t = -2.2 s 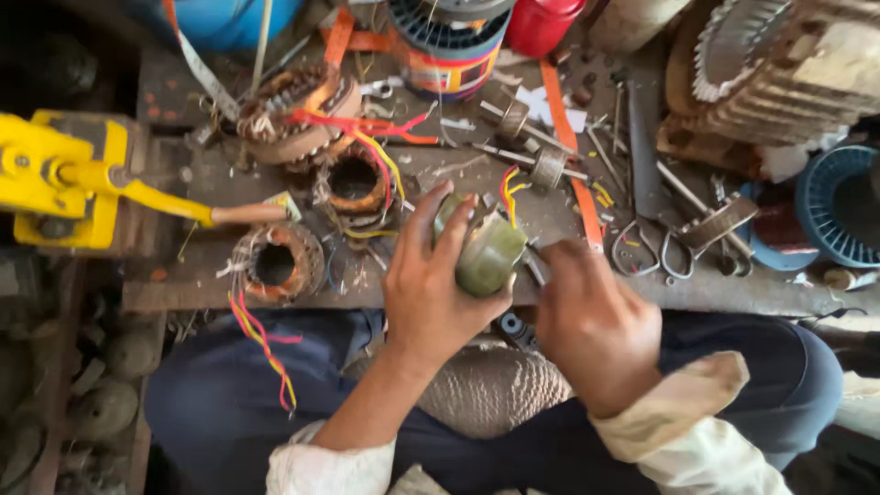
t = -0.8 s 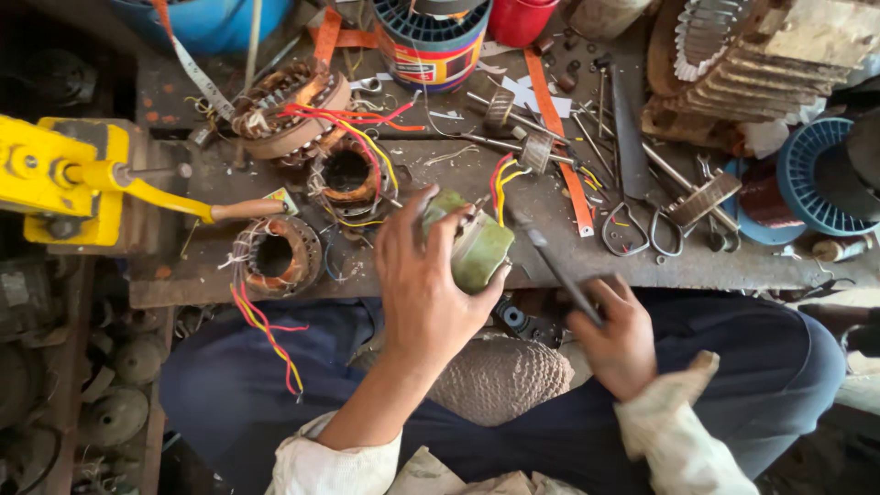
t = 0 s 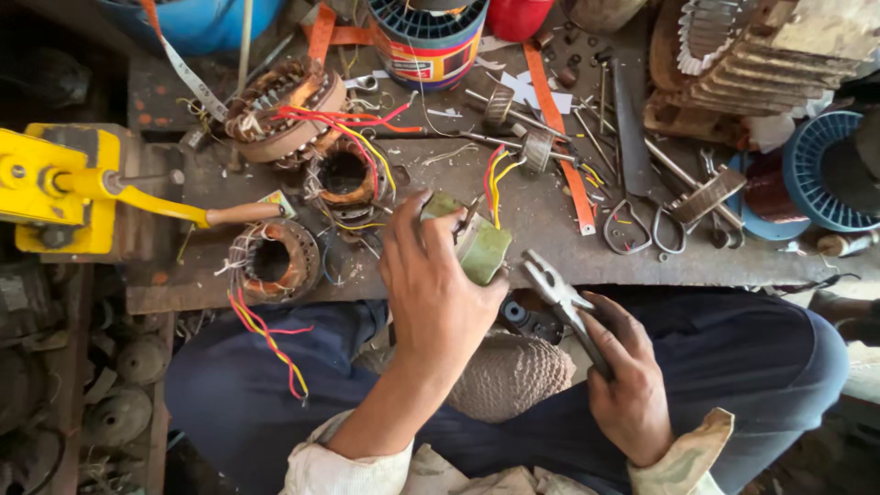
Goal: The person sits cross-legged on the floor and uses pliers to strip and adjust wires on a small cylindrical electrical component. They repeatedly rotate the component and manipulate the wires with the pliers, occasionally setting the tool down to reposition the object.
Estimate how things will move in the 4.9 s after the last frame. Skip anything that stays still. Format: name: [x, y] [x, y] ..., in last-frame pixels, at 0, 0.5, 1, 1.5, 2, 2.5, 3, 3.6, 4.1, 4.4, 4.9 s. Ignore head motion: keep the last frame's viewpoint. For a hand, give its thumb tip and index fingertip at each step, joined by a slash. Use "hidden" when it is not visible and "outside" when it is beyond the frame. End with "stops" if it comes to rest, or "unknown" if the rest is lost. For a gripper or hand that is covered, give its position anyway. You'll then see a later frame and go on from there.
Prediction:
steel combination pliers: [569, 309] [557, 313] [558, 316] [563, 318] [560, 318] [559, 321] [554, 342] [548, 335] [552, 318] [548, 324] [543, 347]
left hand: [500, 269]/[453, 216] [497, 273]/[472, 226] [499, 281]/[474, 230] [493, 278]/[475, 229] [496, 280]/[471, 232] [488, 278]/[467, 235] [493, 291]/[468, 239] [489, 288]/[460, 238] [486, 280]/[451, 234] [485, 277]/[453, 235] [488, 296]/[458, 247]
right hand: [596, 367]/[574, 305] [575, 357]/[571, 324] [571, 369]/[557, 344] [576, 386]/[561, 356] [585, 376]/[575, 354] [583, 356]/[583, 320] [592, 428]/[597, 432] [575, 404]/[567, 388] [581, 351]/[581, 310] [572, 375]/[573, 360] [571, 428]/[573, 435]

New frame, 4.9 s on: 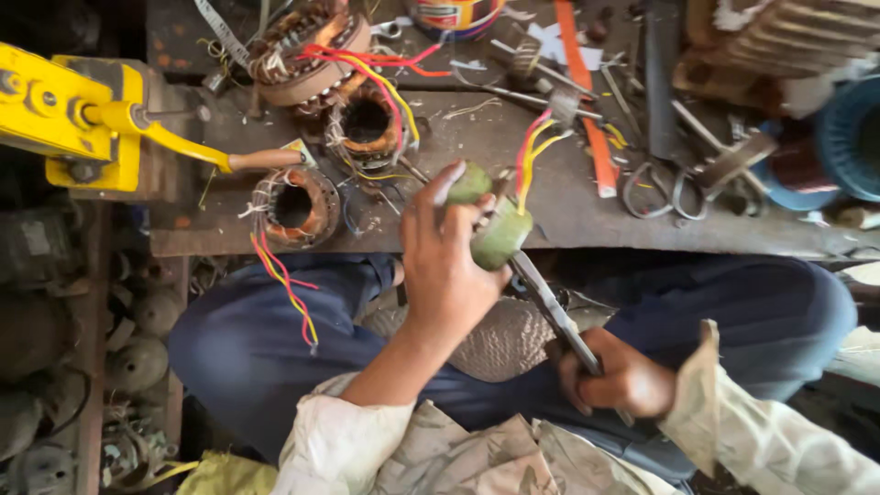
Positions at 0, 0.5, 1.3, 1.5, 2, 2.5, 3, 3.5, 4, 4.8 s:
green cylindrical electric motor with wires: [488, 217] [462, 210] [463, 242] [462, 246] [464, 220] [456, 228] [481, 231] [493, 239] stops
steel combination pliers: [558, 316] [564, 235] [560, 189] stops
left hand: [506, 262]/[480, 208] [499, 232]/[463, 177] [427, 223]/[487, 197] [427, 222]/[496, 199] [396, 229]/[434, 201] [385, 231]/[423, 199] [402, 235]/[445, 203] [418, 235]/[458, 209] [418, 235]/[466, 214] [423, 238]/[463, 219]
right hand: [583, 396]/[584, 403] [582, 293]/[584, 251] [558, 258]/[554, 253] [558, 269]/[556, 257] [556, 256]/[549, 233] [545, 269]/[544, 251] [530, 273]/[534, 259] [543, 274]/[552, 263] [537, 283]/[546, 273] [546, 278]/[559, 262]

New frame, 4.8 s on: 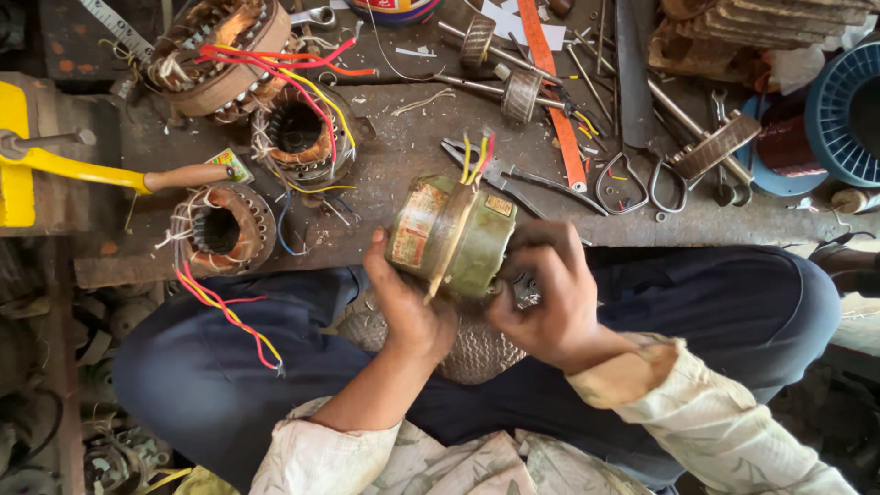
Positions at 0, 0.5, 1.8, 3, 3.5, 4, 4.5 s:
green cylindrical electric motor with wires: [451, 237] [456, 231] [453, 231] [430, 227] [394, 227] [395, 229] [400, 243]
steel combination pliers: [512, 180] [512, 180] [512, 180] [512, 180] [529, 220] [530, 337] [528, 335]
left hand: [373, 240]/[418, 216] [377, 233]/[418, 209] [377, 235]/[412, 210] [386, 232]/[416, 206] [295, 255]/[394, 171] [325, 268]/[381, 201] [332, 294]/[372, 189]
right hand: [505, 277]/[515, 260] [505, 276]/[514, 257] [504, 264]/[510, 256] [542, 231]/[564, 208] [565, 269]/[579, 264] [554, 384]/[550, 343] [559, 388]/[549, 347]

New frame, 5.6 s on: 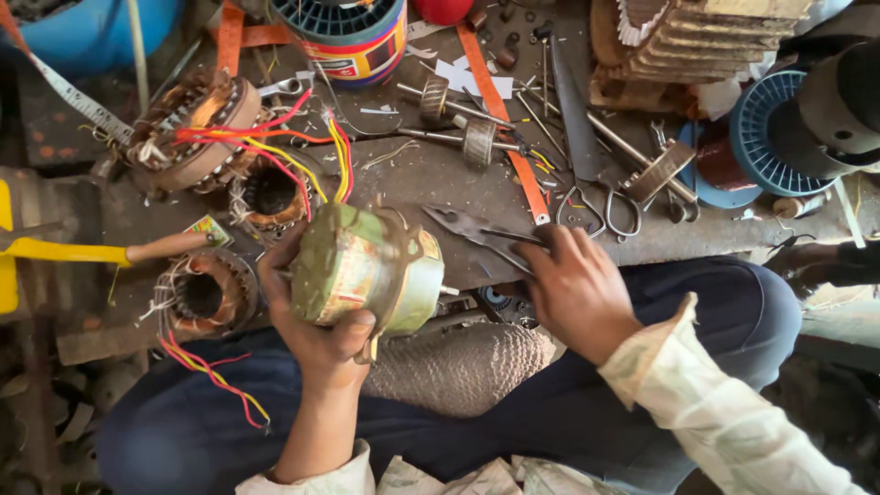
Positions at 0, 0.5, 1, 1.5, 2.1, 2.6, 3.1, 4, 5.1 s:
green cylindrical electric motor with wires: [367, 272] [416, 273] [417, 263] [415, 258] [404, 225] [387, 201] [399, 195] [383, 199] [382, 209]
steel combination pliers: [491, 237] [475, 228] stops
long thin metal bolt: hidden hidden hidden hidden hidden hidden hidden [583, 172] [558, 288]
left hand: [363, 314]/[299, 231] [410, 298]/[370, 239] [403, 277]/[379, 236] [415, 264]/[374, 227] [456, 307]/[345, 230] [430, 235]/[347, 137] [439, 231]/[350, 135] [427, 222]/[366, 161] [532, 307]/[550, 282]
right hand: [530, 279]/[521, 243] [480, 291]/[475, 297] [469, 304]/[486, 292] [473, 281]/[467, 285] [468, 287]/[456, 246] [542, 176]/[556, 170] [541, 184]/[555, 175] [632, 172]/[628, 167] [550, 304]/[556, 286]

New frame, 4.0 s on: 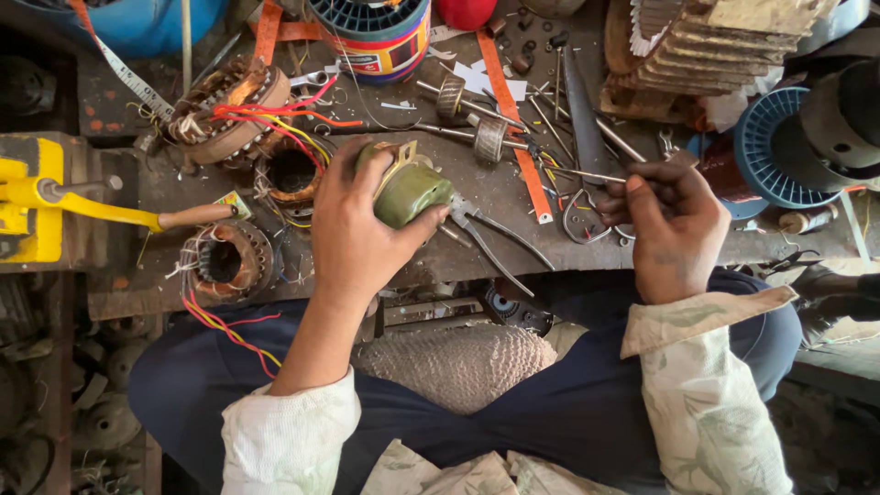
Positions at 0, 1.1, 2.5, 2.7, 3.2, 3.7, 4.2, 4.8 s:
green cylindrical electric motor with wires: [403, 187] [401, 196] [401, 196] [401, 196] [412, 189] [427, 265] [438, 274] [433, 270]
long thin metal bolt: [591, 176] [559, 283] [642, 252] [620, 254] [573, 256] [583, 265] [545, 286] [519, 284]
left hand: [440, 208]/[391, 147] [532, 297]/[550, 274] [535, 223]/[536, 202] [565, 230]/[565, 208] [457, 218]/[398, 146] [433, 274]/[396, 215] [450, 281]/[409, 231] [447, 276]/[403, 230]
right hand: [636, 178]/[634, 174] [550, 298]/[556, 280] [611, 244]/[624, 234] [627, 226]/[648, 207] [545, 254]/[530, 230] [581, 268]/[660, 252] [544, 292]/[610, 278] [544, 286]/[559, 270]

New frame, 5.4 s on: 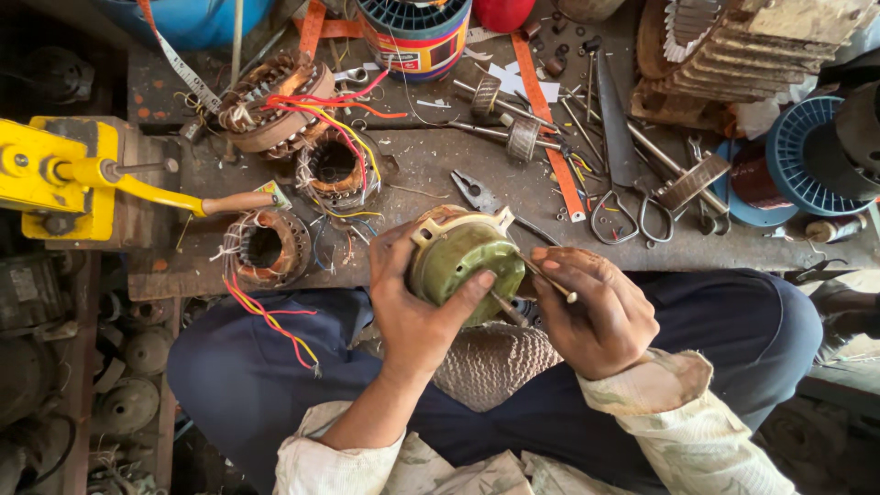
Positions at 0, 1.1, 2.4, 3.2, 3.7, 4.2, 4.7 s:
green cylindrical electric motor with wires: [465, 265] [491, 297] [459, 241] [454, 223] [443, 206] stops
left hand: [490, 275]/[440, 225] [522, 348]/[516, 334] [409, 281]/[399, 216] [446, 212]/[451, 159] [465, 203]/[409, 137] [447, 185]/[402, 156] [448, 183]/[405, 153]
right hand: [535, 268]/[555, 264] [562, 300]/[541, 293] [424, 278]/[498, 192] [585, 221]/[578, 205] [594, 210]/[584, 198] [569, 202]/[576, 196] [496, 206]/[504, 192]

